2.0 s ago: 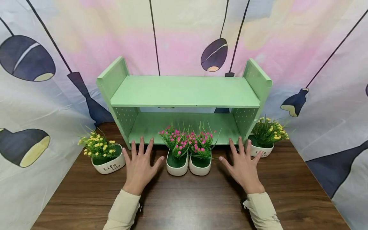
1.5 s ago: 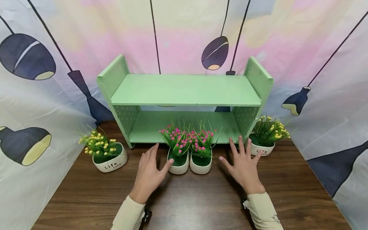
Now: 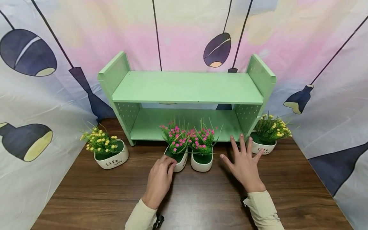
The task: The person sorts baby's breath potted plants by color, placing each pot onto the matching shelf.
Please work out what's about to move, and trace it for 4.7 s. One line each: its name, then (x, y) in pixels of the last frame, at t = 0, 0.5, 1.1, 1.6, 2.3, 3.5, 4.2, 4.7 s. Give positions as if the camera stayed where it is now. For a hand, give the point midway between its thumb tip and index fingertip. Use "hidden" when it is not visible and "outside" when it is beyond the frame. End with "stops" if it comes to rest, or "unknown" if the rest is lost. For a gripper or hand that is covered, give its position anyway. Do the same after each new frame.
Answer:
pink baby's breath in white pot: (177, 150) (171, 150) (171, 150) (170, 150) (171, 150) (171, 150) (170, 149) (166, 151)
left hand: (171, 165) (159, 163) (165, 162) (164, 163) (165, 164) (165, 164) (163, 165) (155, 166)
right hand: (222, 146) (222, 146) (222, 147) (224, 146) (255, 110) (263, 78) stops

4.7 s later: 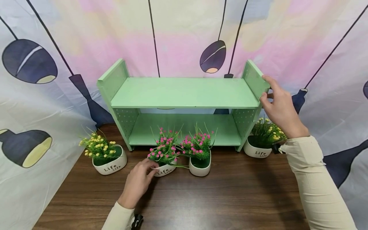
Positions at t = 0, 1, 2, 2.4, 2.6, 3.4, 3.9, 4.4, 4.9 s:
pink baby's breath in white pot: (164, 155) (159, 156) (151, 149) (150, 144) (149, 140) (145, 124) (143, 110) (142, 95) (143, 81)
left hand: (154, 170) (148, 169) (140, 166) (139, 161) (138, 157) (131, 142) (127, 129) (125, 112) (126, 99)

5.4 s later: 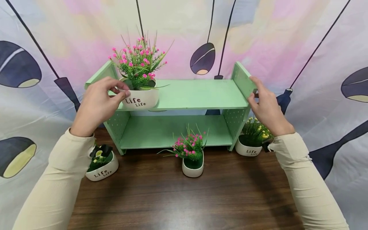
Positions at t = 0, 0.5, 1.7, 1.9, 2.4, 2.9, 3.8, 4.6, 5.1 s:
left hand: (123, 91) (123, 89) (119, 86) (113, 83) (99, 90) (81, 121) (80, 171) (82, 173) (85, 174)

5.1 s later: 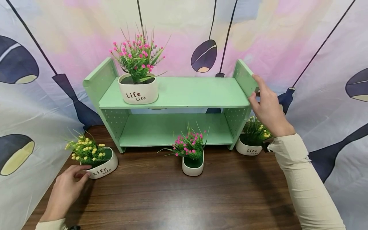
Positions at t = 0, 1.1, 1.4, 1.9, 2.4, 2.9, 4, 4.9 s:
yellow baby's breath in white pot: (95, 158) (96, 159) (98, 158) (106, 150) (118, 143) (127, 139) (142, 130) (146, 126)
left hand: (84, 172) (87, 173) (89, 172) (99, 166) (110, 158) (119, 153) (133, 141) (137, 135)

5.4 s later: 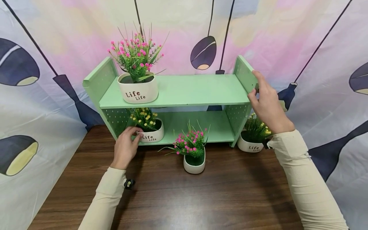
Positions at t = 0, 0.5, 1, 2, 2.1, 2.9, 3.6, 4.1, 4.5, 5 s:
left hand: (138, 134) (138, 134) (137, 135) (157, 157) (161, 158) (180, 160) (190, 157) (186, 157) (185, 159) (184, 161)

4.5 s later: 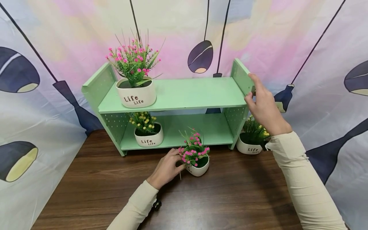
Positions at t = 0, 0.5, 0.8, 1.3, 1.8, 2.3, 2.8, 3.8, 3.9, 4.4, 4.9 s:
pink baby's breath in white pot: (195, 157) (191, 155) (190, 155) (190, 154) (191, 154) (192, 153) (190, 146) (195, 121) (195, 118) (203, 97) (203, 82)
left hand: (184, 162) (183, 164) (178, 165) (177, 164) (177, 164) (178, 164) (176, 158) (177, 136) (177, 133) (182, 116) (185, 98)

